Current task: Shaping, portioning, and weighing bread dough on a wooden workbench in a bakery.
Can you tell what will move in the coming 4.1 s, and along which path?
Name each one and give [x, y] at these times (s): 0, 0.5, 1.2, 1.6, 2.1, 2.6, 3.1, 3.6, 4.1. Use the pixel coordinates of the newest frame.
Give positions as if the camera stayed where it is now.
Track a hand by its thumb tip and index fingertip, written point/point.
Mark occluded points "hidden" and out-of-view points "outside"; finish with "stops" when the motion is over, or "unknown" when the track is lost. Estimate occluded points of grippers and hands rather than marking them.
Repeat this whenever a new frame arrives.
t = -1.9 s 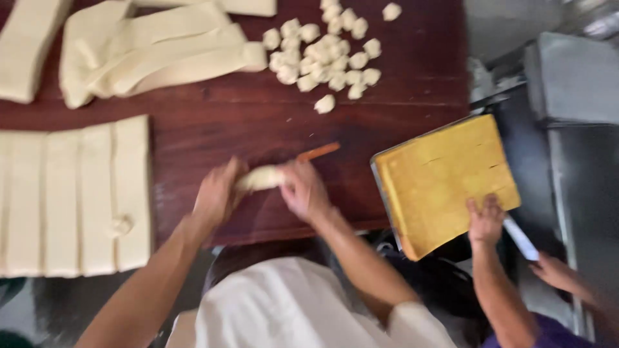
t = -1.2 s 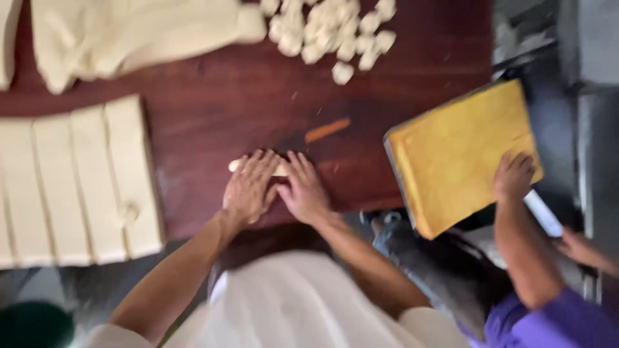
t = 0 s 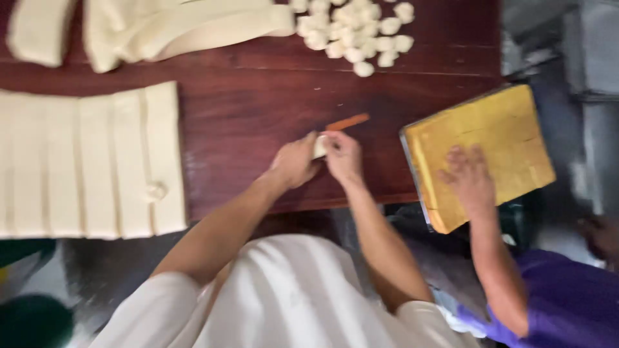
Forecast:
short dough log: [315, 147] [308, 119] [308, 123] [307, 127] hidden hidden hidden hidden hidden
small dough scrap: [155, 191] [155, 191] [155, 191] [155, 191] [155, 191] [118, 182] [64, 169] [1, 245] outside
left hand: [314, 165]/[315, 137] [301, 136]/[308, 105] [296, 111]/[294, 100] [298, 137]/[296, 121] [232, 133]/[231, 124] [142, 193]/[121, 175] [36, 179]/outside [74, 173]/[120, 199] outside
right hand: [327, 141]/[324, 133] [351, 75]/[341, 69] [337, 75]/[326, 80] [311, 113]/[305, 113] [322, 75]/[307, 84] [150, 139]/[150, 134] [79, 100]/[76, 138] [74, 168]/[97, 176] outside

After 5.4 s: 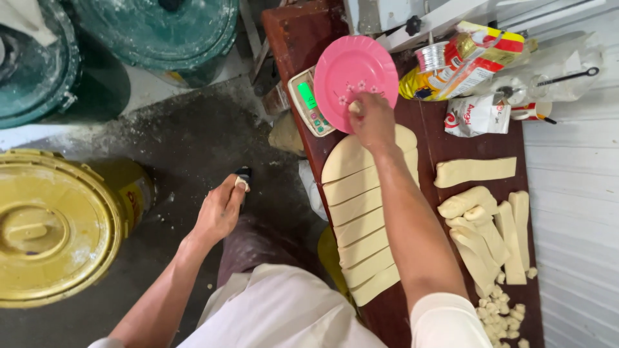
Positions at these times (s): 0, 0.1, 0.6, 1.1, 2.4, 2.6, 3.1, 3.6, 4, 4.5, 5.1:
long dough strip: [379, 283] [379, 283] [379, 283] [379, 283] [395, 318] [401, 320] [400, 315] [403, 317] [390, 322] [408, 332] [401, 324]
left hand: [241, 187]/[247, 194] [251, 187]/[256, 193] [413, 288]/[404, 297] [412, 289]/[408, 283] outside outside outside outside outside outside outside
right hand: [351, 114]/[355, 100] [350, 111]/[353, 98] [409, 280]/[399, 276] [454, 338]/[458, 333] outside outside outside outside outside outside outside

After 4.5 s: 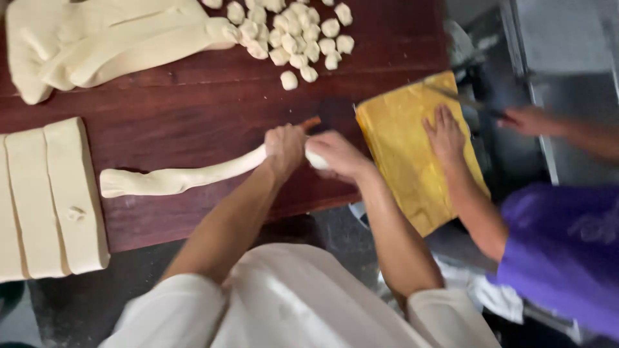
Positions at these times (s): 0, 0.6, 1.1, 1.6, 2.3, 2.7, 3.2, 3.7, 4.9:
long dough strip: [213, 174] [204, 178] [204, 176] [188, 170] [179, 174] [196, 174] [186, 173] [197, 159] [214, 159]
left hand: [306, 135]/[308, 137] [299, 146]/[300, 148] [282, 164]/[283, 118] [259, 138]/[265, 135] [250, 137]/[251, 140] [260, 164]/[264, 136] [254, 144]/[253, 132] [251, 142]/[254, 144] [256, 165]/[255, 138]
right hand: [305, 143]/[301, 154] [311, 132]/[307, 140] [290, 153]/[288, 141] [280, 129]/[279, 128] [261, 123]/[261, 143] [275, 137]/[269, 131] [275, 80]/[271, 72] [264, 135]/[262, 147] [264, 141]/[263, 131]

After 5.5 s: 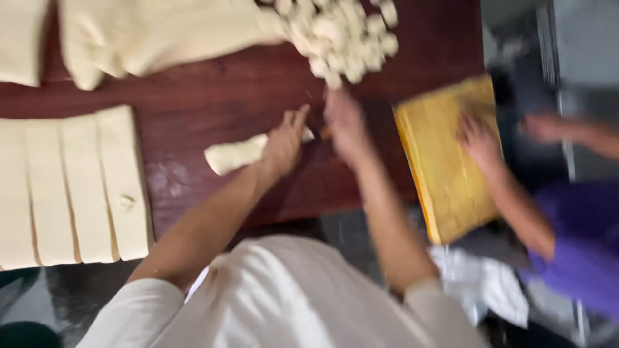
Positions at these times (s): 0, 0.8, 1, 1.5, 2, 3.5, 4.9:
long dough strip: [255, 148] [268, 145] [272, 141] [291, 130] [293, 124] [280, 136] [303, 131]
left hand: [288, 146]/[303, 107] [275, 163]/[266, 135] [266, 154]/[257, 136] [290, 113]/[280, 76] [282, 102]/[273, 65] [318, 121]/[317, 114] [320, 141]/[318, 120]
right hand: [334, 97]/[327, 97] [319, 117]/[318, 103] [273, 151]/[286, 135] [299, 112]/[318, 87] [327, 112]/[350, 91] [330, 99]/[328, 108] [337, 108]/[331, 105]

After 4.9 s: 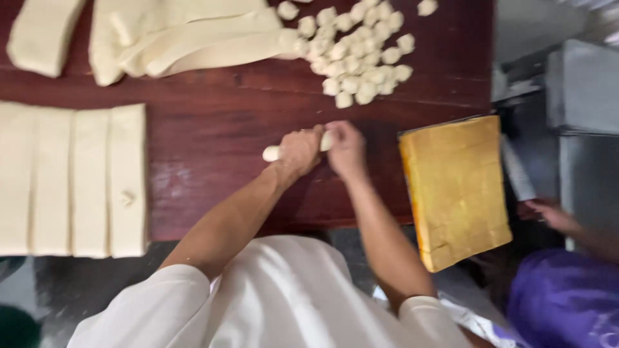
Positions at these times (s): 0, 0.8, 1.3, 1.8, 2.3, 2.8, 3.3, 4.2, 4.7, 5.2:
long dough strip: [298, 147] [320, 145] [304, 136] [311, 165] [281, 160] [292, 169] hidden hidden hidden hidden
long dough strip: [128, 180] [128, 180] [128, 180] [128, 180] [128, 180] [128, 180] [128, 180] [128, 180] [128, 180] [123, 165]
small dough lump: hidden hidden hidden hidden hidden hidden hidden hidden [212, 110] [141, 157]
left hand: [314, 158]/[315, 138] [316, 155]/[315, 137] [290, 147]/[301, 115] [301, 155]/[303, 156] [303, 194]/[297, 157] [284, 186]/[287, 150] [311, 130]/[309, 126] [327, 121]/[329, 111] [227, 119]/[203, 107] [81, 217]/[65, 196]
right hand: [334, 129]/[328, 125] [328, 131]/[325, 132] [335, 95]/[338, 79] [313, 151]/[309, 161] [354, 134]/[344, 130] [292, 176]/[296, 161] [324, 122]/[320, 135] [345, 103]/[345, 97] [358, 40]/[344, 31] [101, 90]/[110, 69]

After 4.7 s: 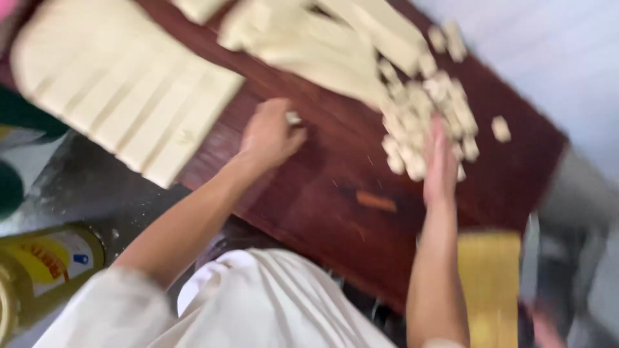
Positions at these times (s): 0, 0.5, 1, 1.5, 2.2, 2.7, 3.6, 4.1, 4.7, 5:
long dough strip: [193, 129] [198, 121] [265, 196] [286, 192] [288, 195] [296, 199] [303, 194] [294, 185] [295, 180] [291, 177]
small dough lump: [292, 119] [215, 123] [142, 127] stops
left hand: [302, 132]/[290, 113] [143, 140]/[143, 118] [243, 196]/[255, 170] [281, 198]/[291, 180] [312, 259]/[327, 233] [291, 210]/[311, 188] [376, 230]/[379, 226] [373, 196]/[376, 190] [377, 209]/[376, 208] [357, 197]/[386, 185]
right hand: [443, 131]/[433, 119] [222, 60]/[237, 50] [315, 206]/[323, 207] [314, 226]/[333, 213] [318, 239]/[331, 223] [325, 247]/[352, 233] [399, 240]/[400, 237] [433, 211]/[417, 208] [392, 211]/[382, 215] [443, 192]/[427, 189]

